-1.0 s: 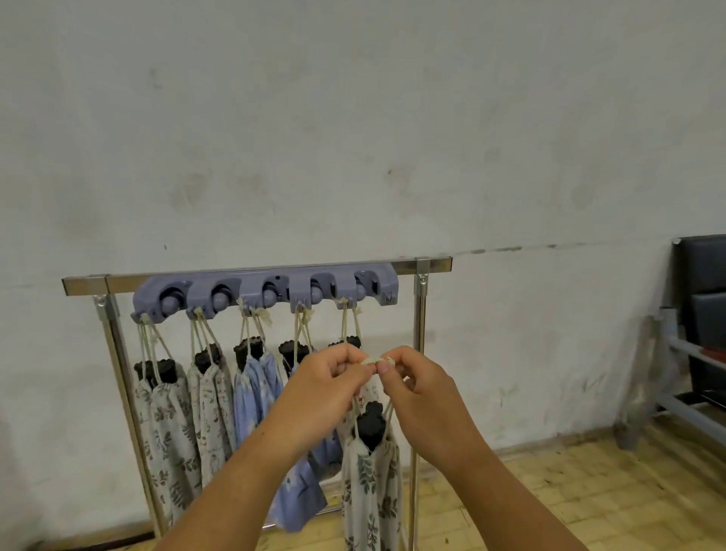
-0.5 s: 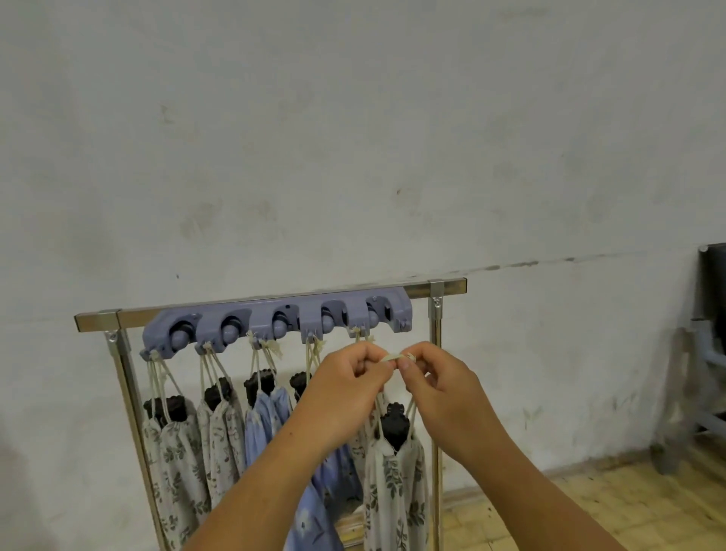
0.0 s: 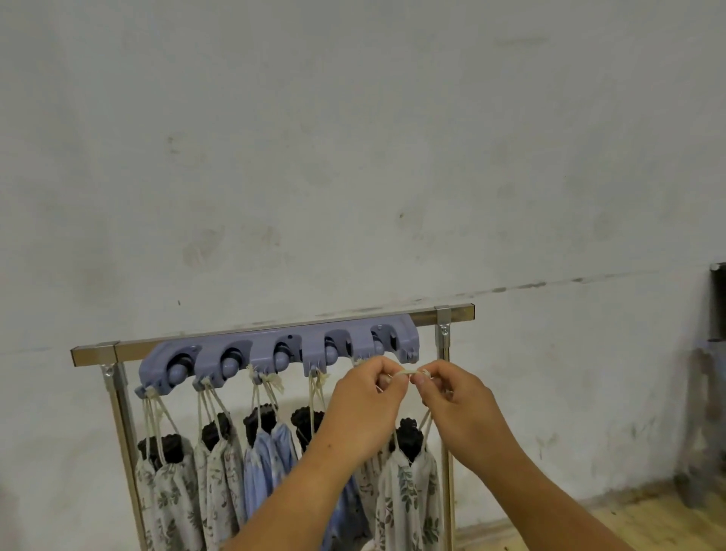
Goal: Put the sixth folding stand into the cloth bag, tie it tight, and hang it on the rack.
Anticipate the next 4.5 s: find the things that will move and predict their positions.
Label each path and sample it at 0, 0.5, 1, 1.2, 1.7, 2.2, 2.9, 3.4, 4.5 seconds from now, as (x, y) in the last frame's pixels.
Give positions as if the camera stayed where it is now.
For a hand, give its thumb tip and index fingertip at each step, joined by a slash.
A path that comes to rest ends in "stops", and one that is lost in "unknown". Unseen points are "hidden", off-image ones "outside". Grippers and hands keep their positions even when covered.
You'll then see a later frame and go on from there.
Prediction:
white leaf-print drawstring bag with black folding stand: (407, 514) (422, 491) (422, 480) (422, 490) (422, 495) (428, 509) (429, 510) (427, 501) (425, 511)
left hand: (403, 369)/(409, 381) (409, 355)/(412, 363) (405, 342)/(407, 353) (403, 350)/(406, 353) (414, 358)/(411, 357) (418, 390)/(410, 406) (413, 417)/(418, 396) (396, 467)/(397, 437) (389, 496)/(401, 492)
right hand: (417, 370)/(412, 384) (422, 354)/(418, 363) (420, 342)/(418, 351) (420, 349)/(418, 357) (419, 356)/(417, 368) (419, 373)/(415, 390) (426, 398)/(413, 392) (408, 422)/(419, 409) (400, 430)/(408, 403)

